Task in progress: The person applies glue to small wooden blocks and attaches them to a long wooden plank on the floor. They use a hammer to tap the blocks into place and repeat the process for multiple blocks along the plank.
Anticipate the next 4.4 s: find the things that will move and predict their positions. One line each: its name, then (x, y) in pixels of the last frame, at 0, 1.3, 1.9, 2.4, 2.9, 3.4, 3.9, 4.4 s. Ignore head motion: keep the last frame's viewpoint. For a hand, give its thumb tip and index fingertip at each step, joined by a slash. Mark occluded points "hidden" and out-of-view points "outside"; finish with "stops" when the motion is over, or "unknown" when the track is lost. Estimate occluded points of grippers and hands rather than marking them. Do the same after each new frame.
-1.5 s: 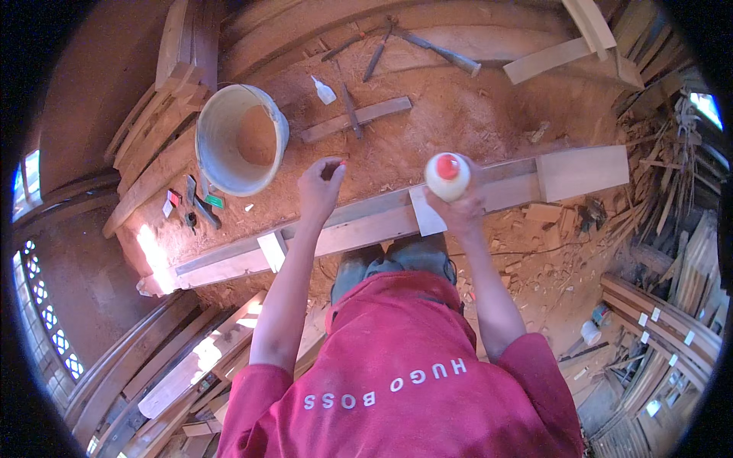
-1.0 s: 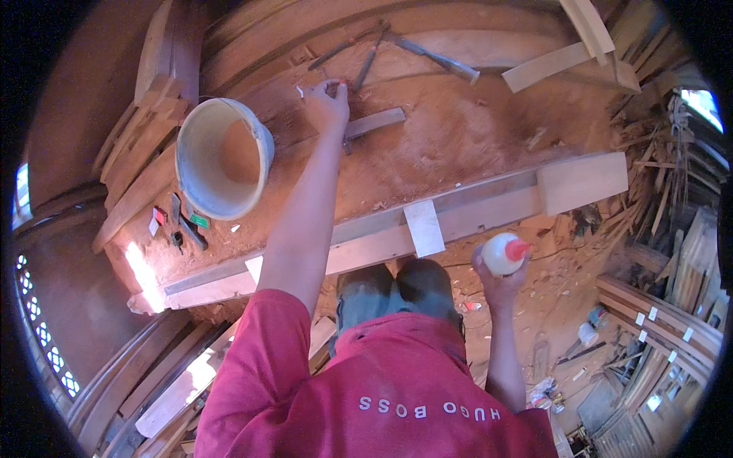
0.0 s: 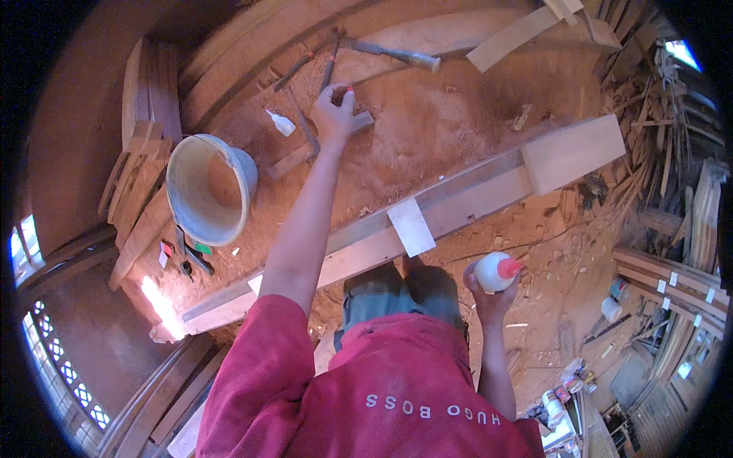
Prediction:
white glue bottle with red nozzle: (496, 273) (481, 266) (427, 263) (417, 244) (415, 241) (425, 240) (420, 245) (415, 246)
small pale wooden block: (411, 227) (401, 229) (345, 268) stops
left hand: (351, 91)/(348, 88) (380, 242)/(412, 215) (335, 284)/(339, 256) stops
right hand: (471, 274)/(502, 259) (458, 273)/(492, 250) (415, 277)/(437, 254) (410, 262)/(434, 241) (410, 258)/(431, 241) (411, 253)/(439, 242) (404, 256)/(431, 250) (407, 265)/(431, 249)

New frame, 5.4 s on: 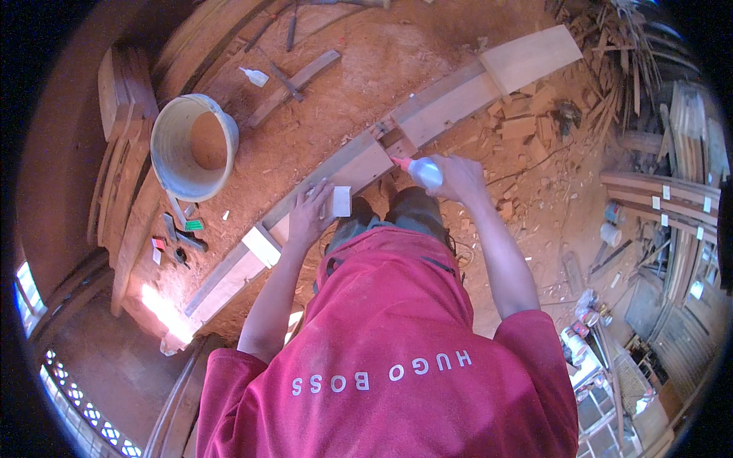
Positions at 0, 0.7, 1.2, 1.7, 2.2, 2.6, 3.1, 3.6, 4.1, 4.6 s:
white glue bottle with red nozzle: (426, 173) (415, 179) (425, 179) (417, 189) (426, 186) (425, 180) (409, 164) (424, 183) (371, 36) (298, 3)
small pale wooden block: (340, 202) (339, 201) (339, 200) (340, 201) (340, 202) (340, 202) (340, 201) (342, 201) (331, 210) (332, 238)
right hand: (432, 192)/(438, 166) (409, 194)/(430, 180) (415, 192)/(437, 185) (415, 207)/(432, 188) (420, 204)/(441, 190) (415, 194)/(439, 181) (396, 174)/(422, 169) (413, 194)/(439, 178) (357, 55)/(382, 26) (295, 19)/outside

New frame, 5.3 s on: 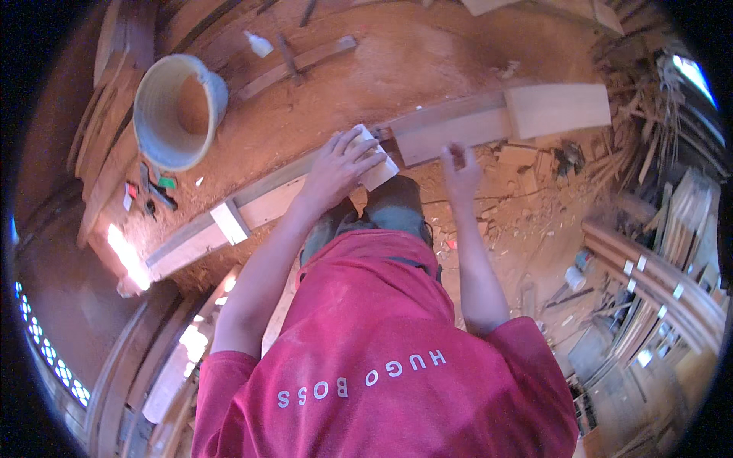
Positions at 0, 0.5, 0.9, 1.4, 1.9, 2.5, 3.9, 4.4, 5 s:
small pale wooden block: (373, 159) (389, 161) (390, 163) (388, 160) (385, 152) (385, 153) (386, 157) (377, 154) (377, 154)
left hand: (359, 179)/(384, 155) (369, 167)/(401, 154) (369, 159)/(400, 154) (367, 159)/(400, 151) (376, 167)/(369, 119) (375, 156)/(372, 126) (384, 160)/(378, 133) (365, 153)/(338, 121) (259, 223)/(247, 218)
right hand: (444, 149)/(450, 143) (386, 177)/(383, 180) (388, 176)/(383, 183) (384, 175)/(381, 178) (386, 174)/(383, 185) (387, 176)/(382, 186) (386, 179)/(385, 182) (403, 172)/(409, 180) (389, 114)/(393, 105)

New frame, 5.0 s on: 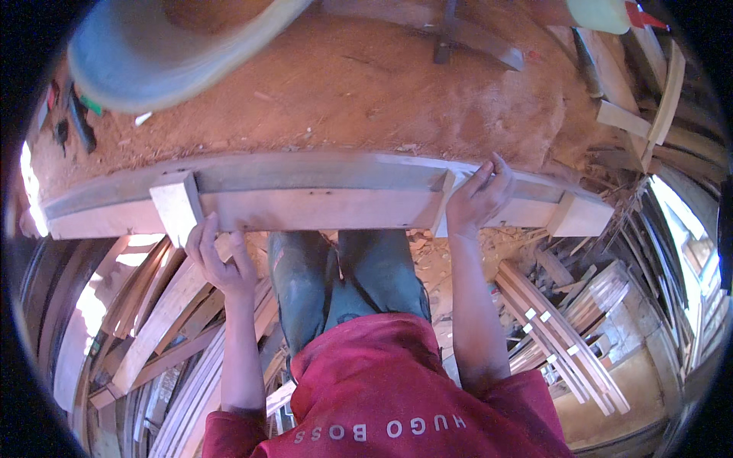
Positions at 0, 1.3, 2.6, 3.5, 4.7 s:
hatchet-like hammer with wooden handle: (76, 114) (76, 114) (57, 145) hidden hidden
left hand: (234, 231)/(213, 215) (209, 252)/(163, 198) (89, 190)/(90, 180) (182, 204)/(148, 157) (176, 186)/(147, 148)
right hand: (486, 163)/(493, 154) (482, 156)/(495, 150) (119, 236)/(125, 215) (148, 213)/(170, 188) (174, 199)/(192, 178)

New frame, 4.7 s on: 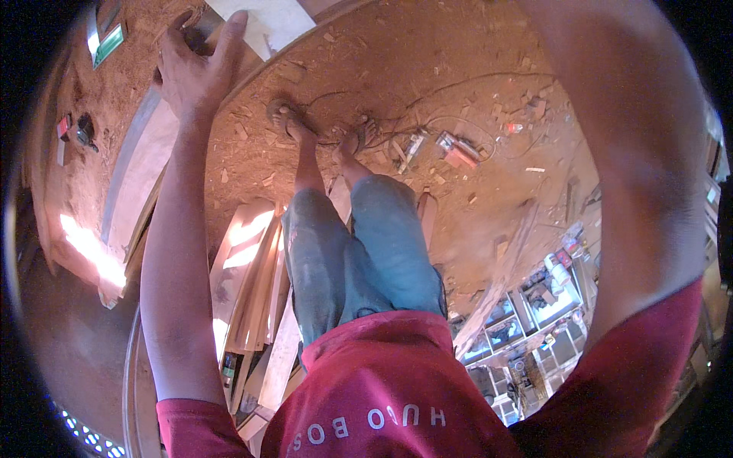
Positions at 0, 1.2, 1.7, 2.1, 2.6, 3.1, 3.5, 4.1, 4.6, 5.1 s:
hatchet-like hammer with wooden handle: hidden outside outside (327, 58) (326, 81) (331, 68) (333, 86) (320, 100) (274, 76) (215, 18)
left hand: (243, 21)/(192, 17) (249, 37)/(192, 24) (251, 38)/(196, 21) (252, 11)/outside (241, 9)/outside (240, 8)/outside (249, 5)/outside outside (262, 9)/outside (259, 74)/outside
right hand: outside outside (333, 7)/outside (296, 103)/(285, 119) (274, 84)/(261, 98) (282, 80)/(267, 95) (286, 107)/(282, 117) (280, 90)/(272, 104) (308, 91)/(337, 92) (288, 42)/(323, 22)

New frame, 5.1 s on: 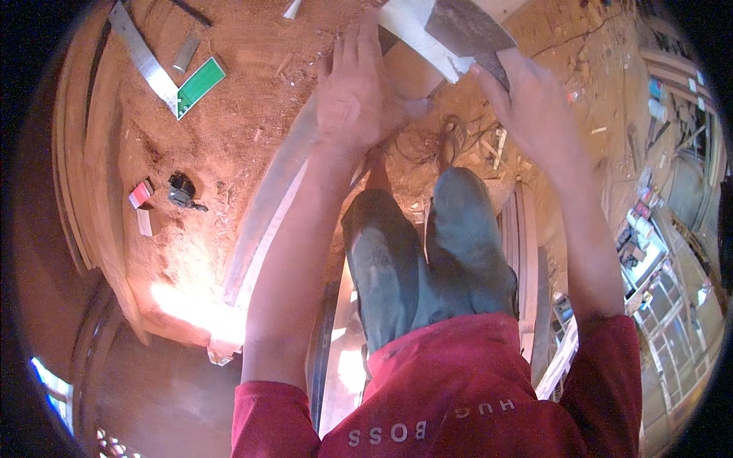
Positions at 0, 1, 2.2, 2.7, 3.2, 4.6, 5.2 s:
hatchet-like hammer with wooden handle: (479, 44) (483, 52) outside outside (493, 75) hidden hidden
left hand: (423, 98)/(366, 13) (429, 105)/(371, 22) (422, 47)/(387, 29) (423, 48)/(385, 29) (418, 57)/(378, 36) unknown
right hand: (478, 68)/(496, 49) (480, 83)/(494, 65) outside outside (511, 98)/(514, 77) unknown

